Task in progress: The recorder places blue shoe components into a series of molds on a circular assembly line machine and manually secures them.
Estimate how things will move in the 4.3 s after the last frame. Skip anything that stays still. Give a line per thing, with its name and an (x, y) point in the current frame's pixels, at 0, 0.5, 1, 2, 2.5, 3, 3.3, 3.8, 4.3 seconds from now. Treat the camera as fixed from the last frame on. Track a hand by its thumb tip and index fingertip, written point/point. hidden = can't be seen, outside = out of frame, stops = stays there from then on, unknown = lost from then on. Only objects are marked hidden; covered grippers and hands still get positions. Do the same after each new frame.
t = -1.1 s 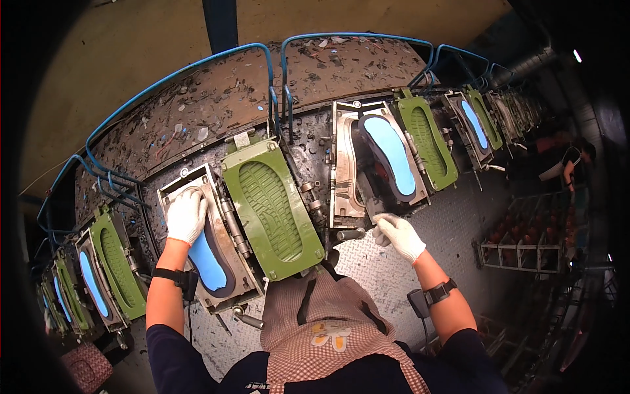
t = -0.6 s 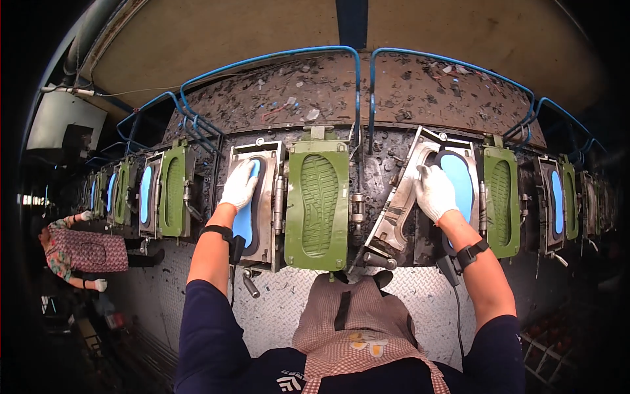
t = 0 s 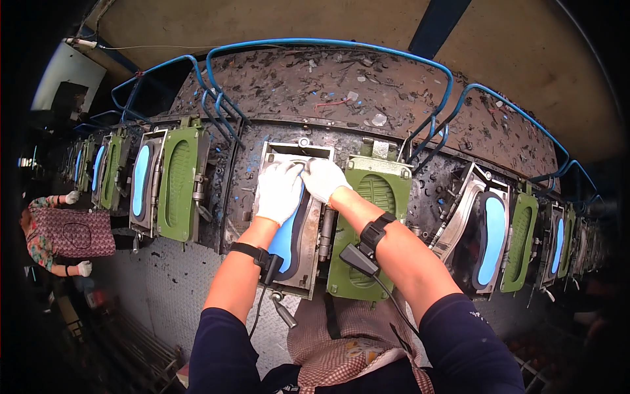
hinged metal mold side frame: (456, 217) (445, 226) (442, 222) (473, 238) (483, 242) stops
metal mold locking lever: (413, 290) (411, 290) (416, 292) (461, 312) (461, 312) (480, 309) (486, 312) stops
left hand: (298, 178)/(300, 166) (285, 177)/(285, 163) (422, 265)/(412, 243) (470, 285)/(479, 272) (469, 291)/(485, 269) (479, 251)/(482, 221) (410, 215)/(412, 218) (509, 250)/(509, 238) (545, 274)/(551, 261)
right hand: (306, 172)/(312, 174) (413, 296)/(408, 288) (472, 214)/(469, 214) (472, 213)/(474, 200) (479, 288)/(472, 300) (470, 320)/(465, 320) (509, 309)/(498, 310) (541, 299)/(543, 294) (540, 297)/(541, 291)

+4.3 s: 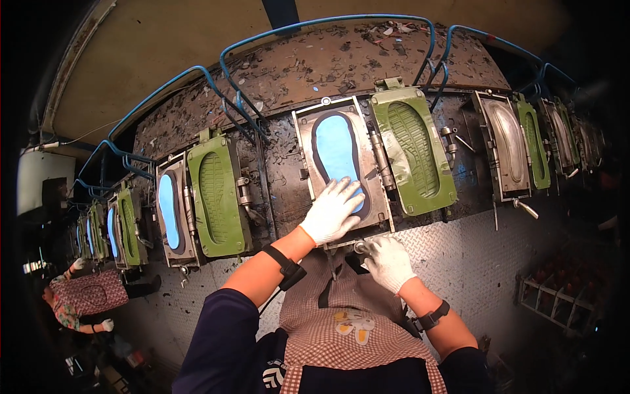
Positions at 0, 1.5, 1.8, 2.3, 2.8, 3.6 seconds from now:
metal mold locking lever: (368, 251) (373, 252) (371, 255) (381, 255) stops
metal mold locking lever: (526, 209) (526, 209) (526, 209) (526, 209) (508, 208) (513, 210)
left hand: (357, 219)/(360, 193) (360, 220)/(357, 199) (290, 181)/(283, 174) (266, 181)/(259, 175) (387, 250)/(381, 234) (515, 219)/(523, 203)
right hand: (369, 259)/(372, 248) (371, 272)/(380, 272) (387, 260)/(389, 264) (462, 237)/(457, 234) (510, 215)/(513, 213) (508, 221)/(506, 220)

